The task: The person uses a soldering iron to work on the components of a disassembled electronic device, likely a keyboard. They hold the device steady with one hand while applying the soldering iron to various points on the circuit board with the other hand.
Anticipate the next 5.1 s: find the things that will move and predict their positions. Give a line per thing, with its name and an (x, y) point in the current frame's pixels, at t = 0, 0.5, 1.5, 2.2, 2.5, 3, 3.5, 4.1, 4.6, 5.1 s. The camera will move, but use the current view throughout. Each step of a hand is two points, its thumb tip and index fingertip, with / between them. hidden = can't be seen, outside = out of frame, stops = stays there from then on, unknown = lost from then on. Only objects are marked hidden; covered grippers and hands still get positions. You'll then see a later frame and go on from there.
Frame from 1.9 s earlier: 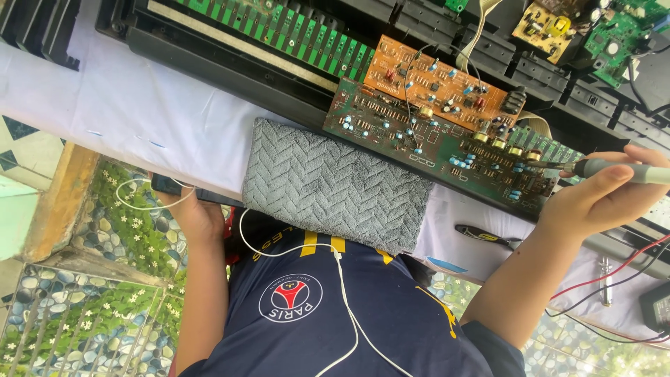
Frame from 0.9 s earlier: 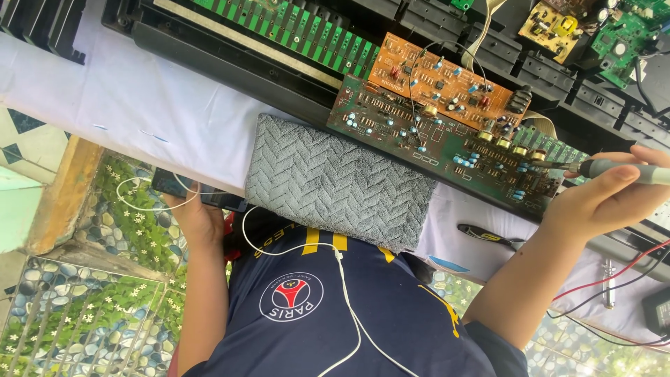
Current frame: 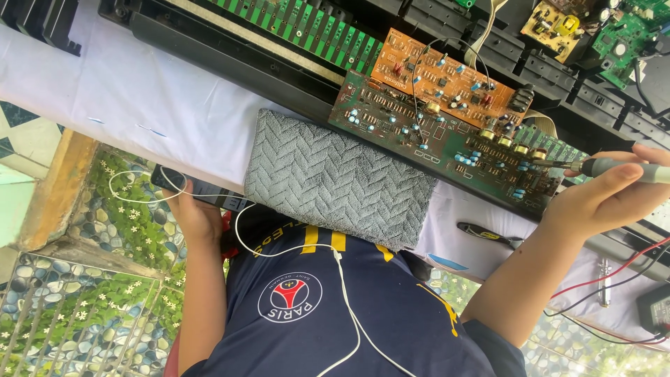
black smartphone: (198, 190) (191, 190) (192, 191) (183, 187) (178, 185) (179, 184) (177, 182) (176, 182) (177, 182) (184, 185)
left hand: (189, 185)/(177, 170) (192, 189)/(164, 171) (168, 181)/(160, 163) (150, 193)/(160, 169) (147, 188)/(154, 172) (140, 194)/(156, 170) (139, 193)/(151, 161) (138, 193)/(152, 159) (137, 192)/(153, 159) (144, 190)/(158, 156)

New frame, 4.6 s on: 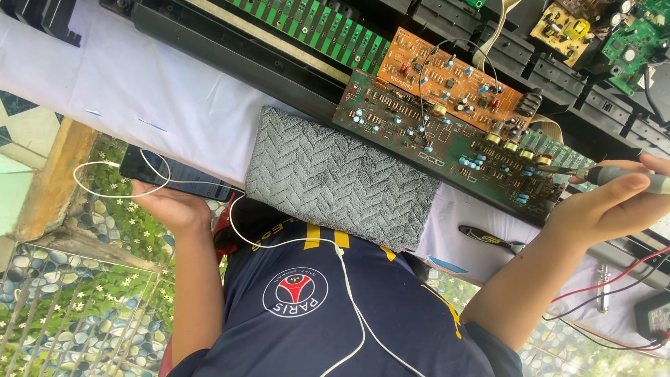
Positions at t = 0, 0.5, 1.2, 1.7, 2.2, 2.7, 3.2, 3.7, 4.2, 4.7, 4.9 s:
grey-handled soldering iron: (605, 176) (603, 175) (599, 173) (603, 176) (595, 188) (599, 180) (599, 174) (602, 171) (600, 171) (603, 171) (605, 171)
black smartphone: (176, 175) (183, 178) (197, 181) (206, 181) (200, 181) (194, 181) (188, 181) (189, 187) (188, 189) (190, 185) (189, 180)
left hand: (135, 185)/(152, 151) (142, 183)/(157, 148) (165, 179)/(171, 149) (172, 164)/(190, 138) (178, 146)/(197, 119) (172, 163)/(185, 133) (158, 183)/(174, 148) (141, 190)/(156, 157) (142, 188)/(158, 161) (142, 189)/(158, 153) (145, 176)/(162, 143)
right hand: (647, 189)/(647, 158) (646, 187)/(645, 156) (641, 184)/(643, 154) (645, 188)/(646, 159) (631, 199)/(639, 173) (639, 193)/(643, 162) (641, 186)/(642, 155) (647, 184)/(642, 149) (645, 182)/(637, 149) (648, 184)/(642, 149) (649, 185)/(648, 152)

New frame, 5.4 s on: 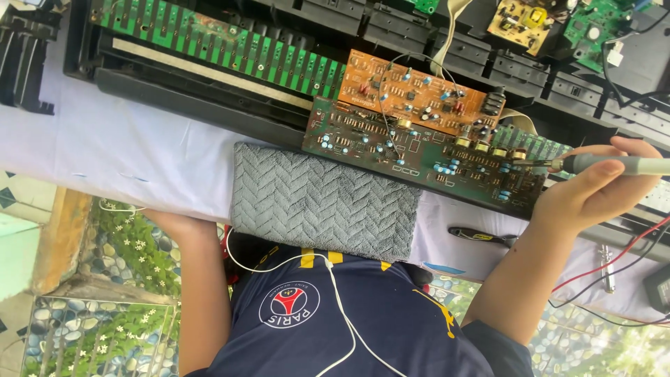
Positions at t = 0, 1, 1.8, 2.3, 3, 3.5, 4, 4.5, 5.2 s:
grey-handled soldering iron: (580, 164) (578, 161) (585, 141) (587, 141) (591, 140) (584, 147) (586, 149) (610, 150) (606, 150)
black smartphone: hidden hidden (184, 216) (186, 214) (191, 221) (200, 224) (194, 222) stops
left hand: (153, 191)/(163, 164) (163, 187)/(167, 160) (148, 213)/(160, 190) (146, 226)/(155, 205) (142, 210)/(162, 192) (150, 207)/(169, 191) (140, 213)/(159, 190) (152, 218)/(162, 196) (148, 218)/(160, 194)
right hand: (620, 171)/(623, 140) (622, 166)/(618, 134) (623, 142)/(583, 140) (623, 141)/(583, 142) (623, 142)/(587, 143) (626, 152)/(617, 120) (627, 155)/(621, 123) (646, 157)/(608, 151) (640, 157)/(603, 152)

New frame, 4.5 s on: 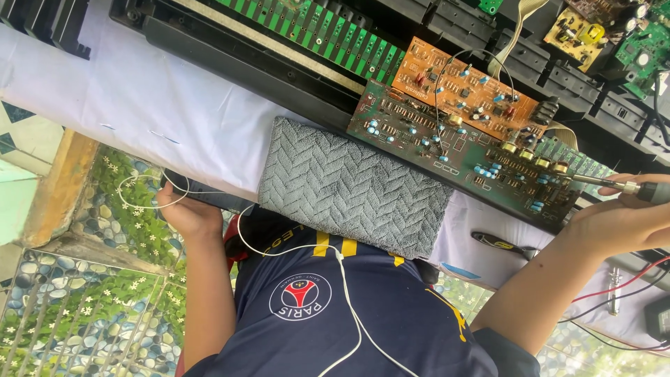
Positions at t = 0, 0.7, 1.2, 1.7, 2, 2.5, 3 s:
grey-handled soldering iron: (647, 192) (642, 191) (642, 186) (642, 179) (640, 179) (638, 180) (659, 209)
left hand: (168, 185)/(180, 163) (164, 184)/(179, 161) (166, 179)/(176, 157) (170, 178)/(178, 153) (171, 178)/(179, 156) (165, 177)/(175, 153) (109, 216)/(145, 190)
right hand: outside/(644, 192) outside/(638, 192) outside/(644, 188) outside/(646, 177) outside/(643, 177) outside/(637, 175) outside

